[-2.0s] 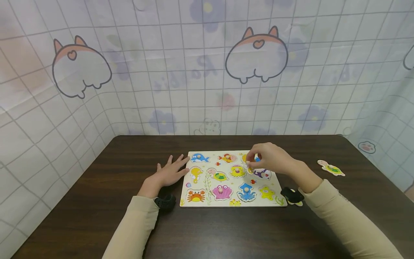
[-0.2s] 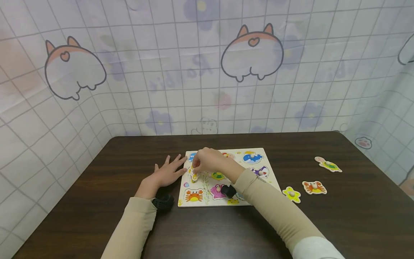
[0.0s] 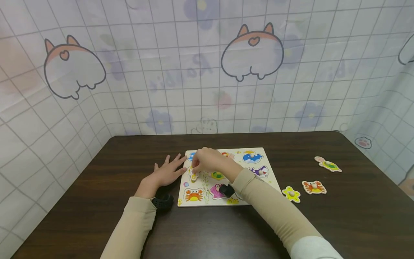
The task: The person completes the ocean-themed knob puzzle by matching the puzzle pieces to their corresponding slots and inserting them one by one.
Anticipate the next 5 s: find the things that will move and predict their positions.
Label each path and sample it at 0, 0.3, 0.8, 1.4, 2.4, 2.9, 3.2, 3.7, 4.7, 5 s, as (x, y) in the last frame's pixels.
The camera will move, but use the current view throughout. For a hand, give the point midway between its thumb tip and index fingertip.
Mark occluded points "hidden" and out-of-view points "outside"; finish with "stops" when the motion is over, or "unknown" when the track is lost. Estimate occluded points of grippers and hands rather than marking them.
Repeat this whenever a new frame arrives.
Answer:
yellow starfish puzzle piece: (292, 194) (292, 194) (292, 194) (292, 194) (292, 194) (292, 194) (292, 194) (292, 195) (281, 185) (274, 188)
right hand: (193, 170) (192, 171) (191, 172) (192, 172) (216, 166) (253, 171) (272, 182) (284, 190) (277, 184) (271, 185)

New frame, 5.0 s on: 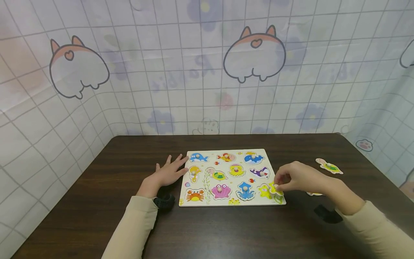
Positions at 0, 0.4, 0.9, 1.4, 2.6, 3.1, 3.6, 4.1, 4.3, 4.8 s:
yellow starfish puzzle piece: (275, 189) (268, 191) stops
right hand: (272, 186) (265, 188) (262, 189) (262, 189) (261, 190) (260, 190) (262, 189) (265, 187) (264, 188) (261, 190)

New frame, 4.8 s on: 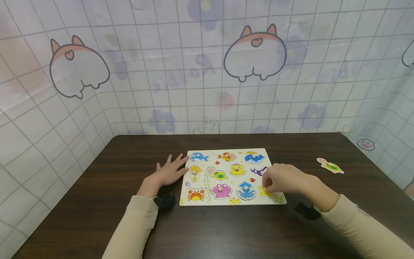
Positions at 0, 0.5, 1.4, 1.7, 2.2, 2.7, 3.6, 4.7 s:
orange crab puzzle piece: hidden (315, 190) (315, 190) (317, 189) (316, 190) (307, 181) (273, 182) (220, 188)
right hand: (262, 189) (266, 186) (306, 182) (308, 184) (311, 188) (302, 179) (270, 180) (221, 188)

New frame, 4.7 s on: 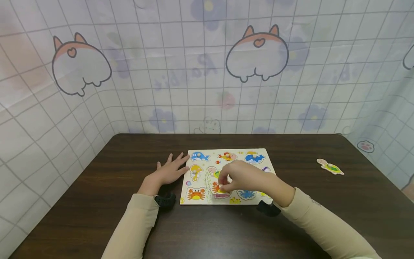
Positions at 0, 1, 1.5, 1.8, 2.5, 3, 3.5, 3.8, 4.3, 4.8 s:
orange crab puzzle piece: (221, 188) (196, 195) stops
right hand: (221, 188) (198, 193) (195, 191) (195, 192) (195, 190) (210, 178) (241, 161) (261, 151) (296, 141) (319, 153)

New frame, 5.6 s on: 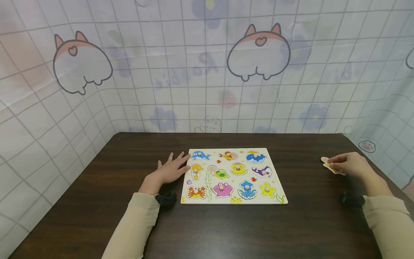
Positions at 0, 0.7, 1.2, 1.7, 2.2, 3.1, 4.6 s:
green turtle puzzle piece: (333, 166) (320, 152) (296, 150) (273, 152) (251, 155) (225, 165) hidden
right hand: (325, 161) (312, 149) (290, 148) (268, 150) (246, 155) (222, 166) unknown

